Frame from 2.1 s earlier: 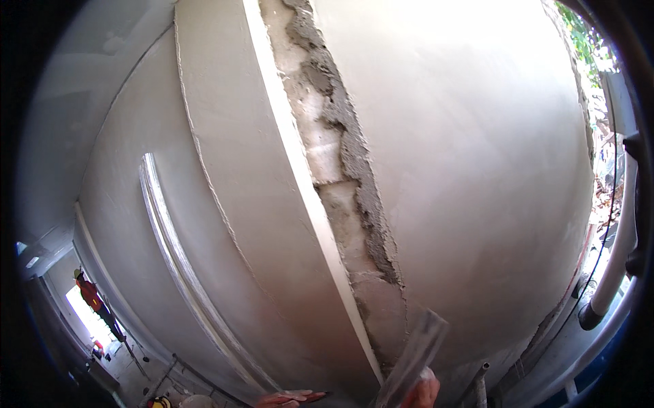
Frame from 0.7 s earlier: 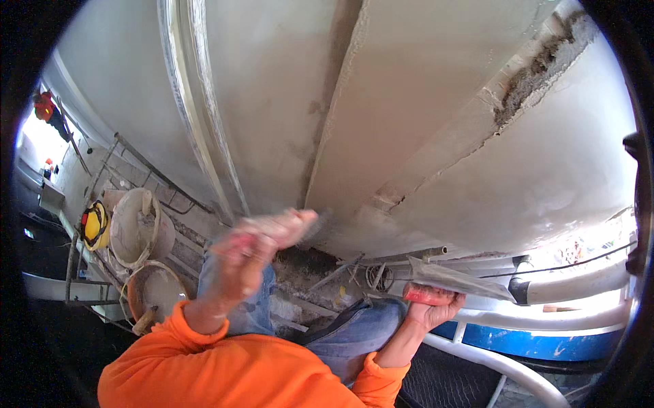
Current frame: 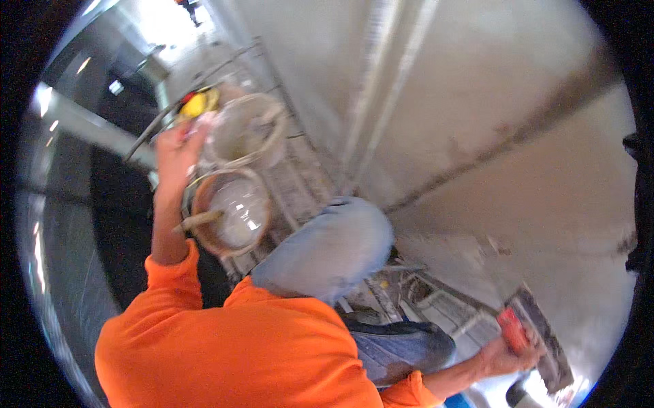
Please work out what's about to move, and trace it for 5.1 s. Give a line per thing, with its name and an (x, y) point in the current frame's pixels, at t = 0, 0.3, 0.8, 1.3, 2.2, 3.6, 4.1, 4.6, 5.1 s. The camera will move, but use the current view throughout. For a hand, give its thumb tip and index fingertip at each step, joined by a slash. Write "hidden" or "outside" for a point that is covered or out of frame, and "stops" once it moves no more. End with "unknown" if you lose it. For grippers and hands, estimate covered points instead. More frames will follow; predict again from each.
steel finishing trowel with red handle: (535, 339) (513, 322) (509, 345) (511, 360) (515, 360) hidden hidden (578, 314) (573, 323)
paintbrush with red handle: (199, 125) (168, 178) hidden hidden hidden hidden hidden hidden hidden
left hand: (204, 126)/(200, 137) (178, 177)/(170, 181) (175, 184)/(170, 176) (170, 180)/(169, 182) (179, 194)/(170, 180) (140, 168)/(139, 183) (144, 154)/(140, 164) (246, 65)/(252, 64) (319, 65)/(328, 68)
right hand: (542, 352)/(533, 345) (524, 336)/(516, 325) (516, 359)/(505, 360) (513, 367)/(505, 367) (510, 351)/(502, 346) unknown

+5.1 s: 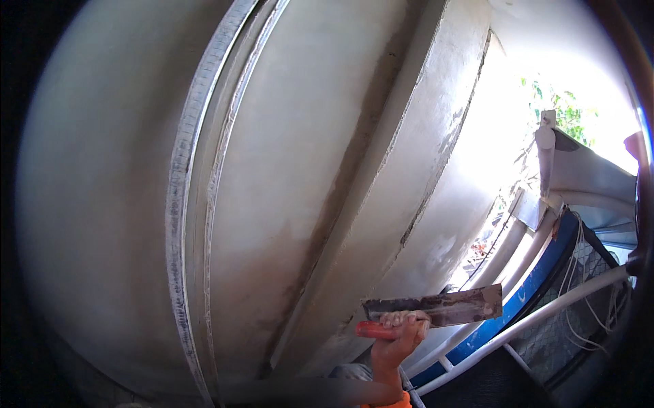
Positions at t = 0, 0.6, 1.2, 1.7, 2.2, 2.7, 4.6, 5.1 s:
steel finishing trowel with red handle: (431, 309) (429, 310) (462, 294) (415, 315) (393, 322) (397, 329) (337, 318) (339, 307)
paintbrush with red handle: hidden hidden (281, 372) (240, 369) (257, 366) (273, 363) outside (228, 394)
left hand: (156, 364)/(158, 359) (193, 386)/(194, 382) (302, 375)/(295, 374) (239, 355)/(239, 366) (251, 363)/(240, 363) (278, 372)/(279, 365) outside (234, 403)/(233, 396)
right hand: (410, 317)/(414, 318) (408, 317)/(410, 319) (416, 336)/(428, 331) (376, 349)/(385, 350) (362, 355)/(368, 355) (366, 358)/(374, 353) (346, 339)/(339, 339) (348, 330)/(343, 331)

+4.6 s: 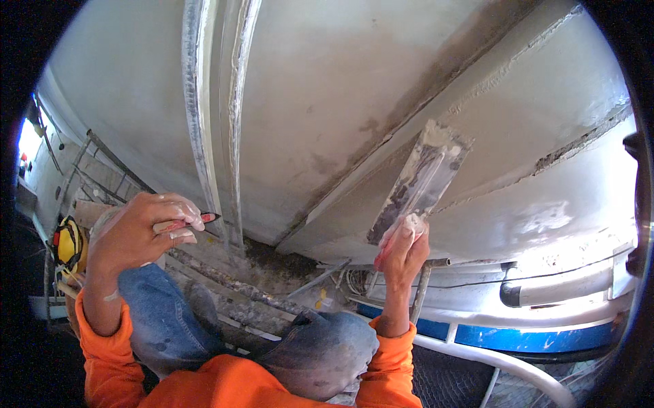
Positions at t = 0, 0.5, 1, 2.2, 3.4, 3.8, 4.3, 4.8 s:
steel finishing trowel with red handle: (420, 186) (430, 175) (443, 156) (446, 162) (423, 177) (426, 175) (381, 228) (302, 255)
paintbrush with red handle: (191, 221) (200, 198) (211, 197) (211, 201) (213, 202) (217, 203) (216, 199) (285, 203)
left hand: (191, 236)/(196, 225) (198, 216)/(205, 204) (210, 215)/(216, 205) (210, 221)/(216, 208) (212, 217)/(221, 210) (216, 227)/(221, 211) (216, 218)/(222, 203) (266, 221)/(280, 212)
right hand: (413, 221)/(402, 217) (423, 211)/(413, 212) (435, 195)/(424, 195) (436, 198)/(426, 201) (408, 211)/(408, 212) (410, 214)/(406, 216) (366, 255)/(374, 254) (326, 242)/(304, 255)

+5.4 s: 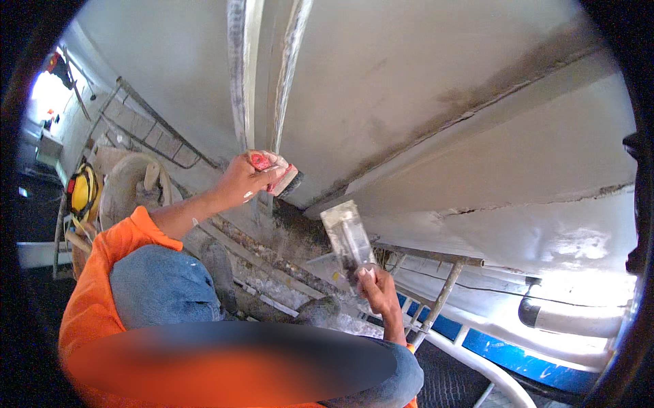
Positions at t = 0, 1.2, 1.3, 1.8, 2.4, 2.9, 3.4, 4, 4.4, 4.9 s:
steel finishing trowel with red handle: (350, 245) (494, 181) (493, 181) (483, 189) (477, 191) (474, 188) (471, 184) (460, 187) (444, 204) (433, 208)
paintbrush with red handle: (278, 174) (273, 207) (273, 208) (273, 208) (271, 208) (271, 209) (270, 210) (269, 212) stops
left hand: (280, 171)/(284, 171) (276, 209)/(278, 209) (276, 210)/(277, 209) (274, 210)/(277, 209) (274, 210)/(276, 209) (273, 210)/(275, 211) (272, 212)/(274, 211) (271, 214)/(274, 213) stops
right hand: (364, 271)/(359, 275) (471, 222)/(485, 216) (471, 220)/(485, 216) (464, 223)/(477, 221) (460, 223)/(474, 217) (457, 222)/(470, 217) (453, 222)/(468, 214) (443, 223)/(460, 215) (432, 232)/(446, 224) (423, 233)/(437, 225)

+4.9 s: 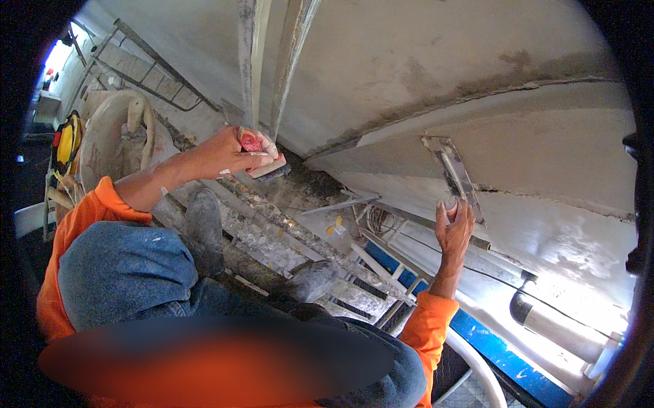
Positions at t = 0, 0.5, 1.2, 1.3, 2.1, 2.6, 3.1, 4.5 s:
steel finishing trowel with red handle: (456, 178) (449, 174) (435, 175) (437, 173) (436, 165) (419, 171) (411, 176) (394, 170)
paintbrush with red handle: (264, 157) (261, 157) (254, 160) (253, 160) (247, 162) (237, 167) (235, 169) (224, 172)
left hand: (266, 161)/(271, 159) (264, 160)/(270, 158) (257, 164)/(260, 162) (256, 163)/(259, 162) (252, 163)/(250, 165) (241, 167)/(239, 168) (237, 170)/(237, 168) (224, 171)/(226, 170)
right hand: (440, 205)/(456, 199) (433, 200)/(446, 195) (421, 199)/(434, 194) (422, 199)/(436, 193) (417, 192)/(431, 187) (404, 196)/(417, 190) (398, 196)/(411, 189) (382, 190)/(396, 182)

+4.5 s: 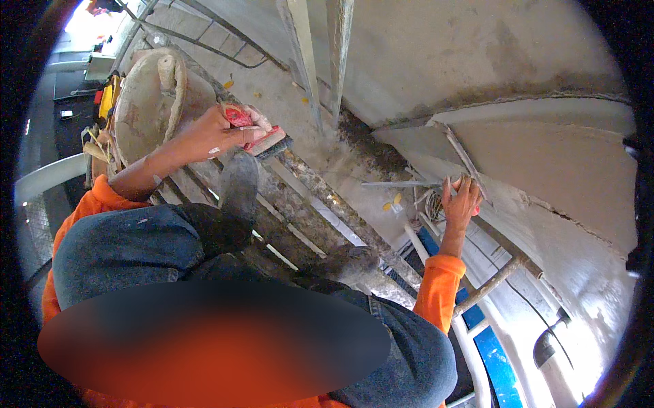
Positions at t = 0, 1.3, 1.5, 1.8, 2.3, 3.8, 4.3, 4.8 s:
steel finishing trowel with red handle: (463, 161) (375, 196) (375, 213) (399, 188) hidden hidden hidden hidden
paintbrush with red handle: (260, 136) (353, 149) (346, 128) (342, 131) (558, 100) (434, 100) (427, 93) (430, 92)
left hand: (259, 135)/(263, 133) (339, 169)/(351, 167) (341, 144)/(347, 141) (339, 135)/(331, 125) (578, 250)/(567, 165) (439, 125)/(445, 111) (430, 118)/(439, 107) (430, 114)/(438, 103)
right hand: (446, 181)/(463, 176) (371, 194)/(376, 209) (375, 216)/(379, 231) (386, 225)/(403, 224) unknown

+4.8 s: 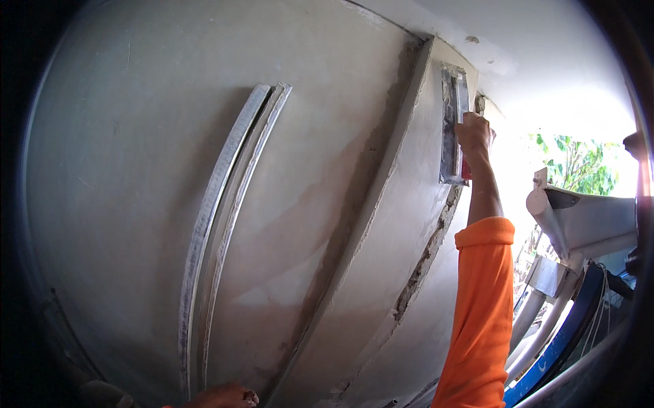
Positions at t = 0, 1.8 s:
steel finishing trowel with red handle: (456, 124) (371, 274)
right hand: (459, 127)/(460, 120) (368, 296)/(376, 298)

